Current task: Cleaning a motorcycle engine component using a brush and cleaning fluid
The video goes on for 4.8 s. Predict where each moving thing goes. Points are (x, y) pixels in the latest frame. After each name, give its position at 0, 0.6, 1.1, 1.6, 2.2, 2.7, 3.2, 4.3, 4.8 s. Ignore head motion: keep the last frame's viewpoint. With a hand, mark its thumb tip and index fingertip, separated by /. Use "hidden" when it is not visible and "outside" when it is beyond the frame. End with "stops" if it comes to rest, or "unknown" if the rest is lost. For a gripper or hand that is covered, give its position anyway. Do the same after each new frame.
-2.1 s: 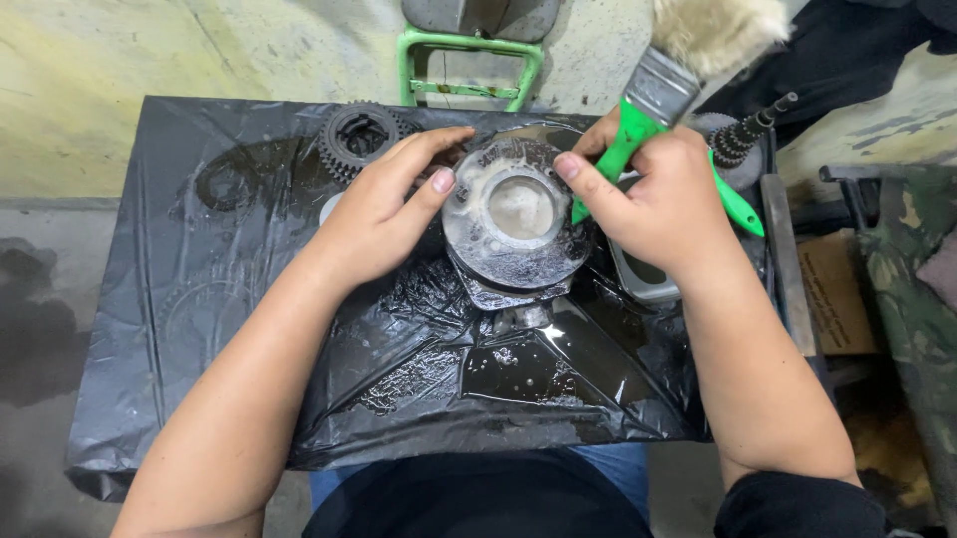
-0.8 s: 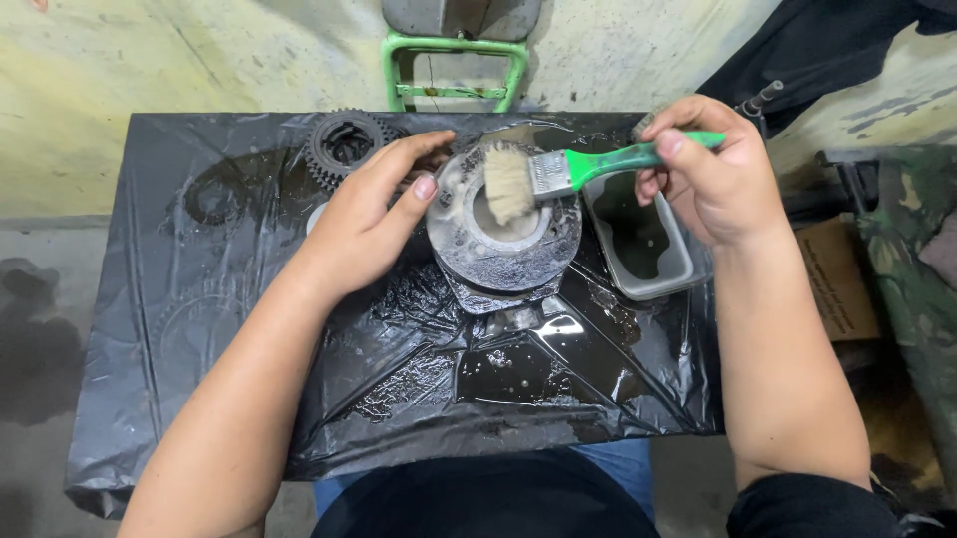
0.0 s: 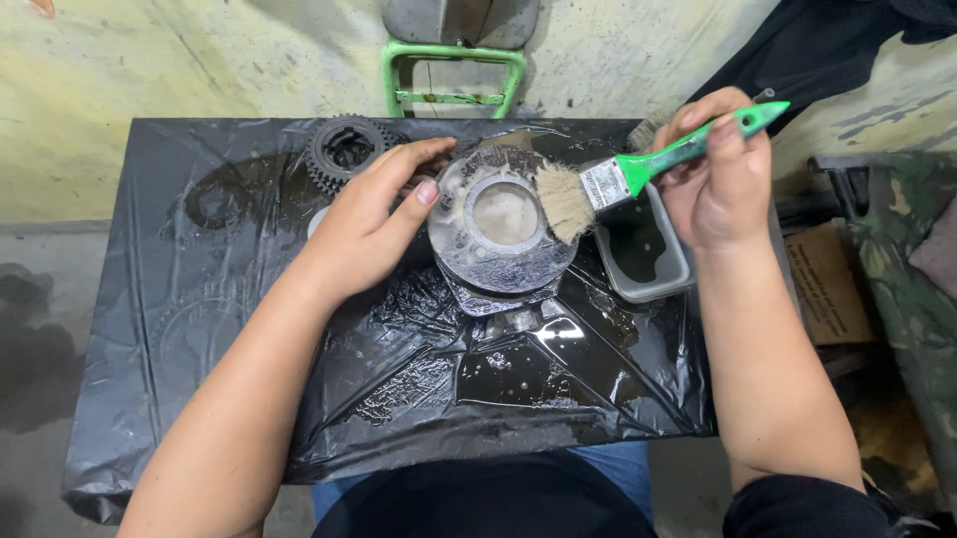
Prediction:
green-handled paintbrush with pale bristles: (648, 167) (625, 193) (657, 166) (702, 168) (663, 180) (681, 176) (699, 158) (648, 194) (650, 211)
right hand: (720, 119)/(693, 133) (666, 166)/(643, 173) (697, 141)/(678, 151) (719, 120)/(710, 160) (662, 143)/(692, 178) (688, 131)/(693, 168) (713, 104)/(718, 142) (666, 163)/(659, 190) (665, 166)/(662, 206)

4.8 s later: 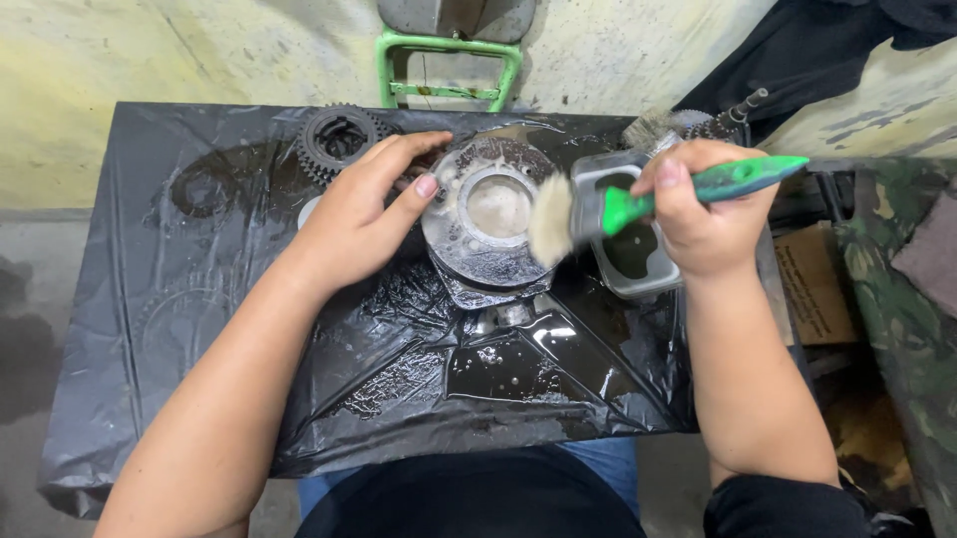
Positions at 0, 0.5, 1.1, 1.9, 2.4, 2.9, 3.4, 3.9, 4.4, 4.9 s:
green-handled paintbrush with pale bristles: (641, 205) (637, 216) (636, 222) (624, 220) (618, 198) (612, 207) (633, 209) (638, 209) stops
right hand: (657, 160)/(654, 200) (652, 169)/(649, 208) (655, 174)/(648, 214) (645, 172)/(647, 218) (642, 167)/(646, 213) (640, 162)/(630, 207) (647, 178)/(631, 201) (615, 181)/(610, 188) (622, 174)/(604, 186) (621, 187)/(593, 192)

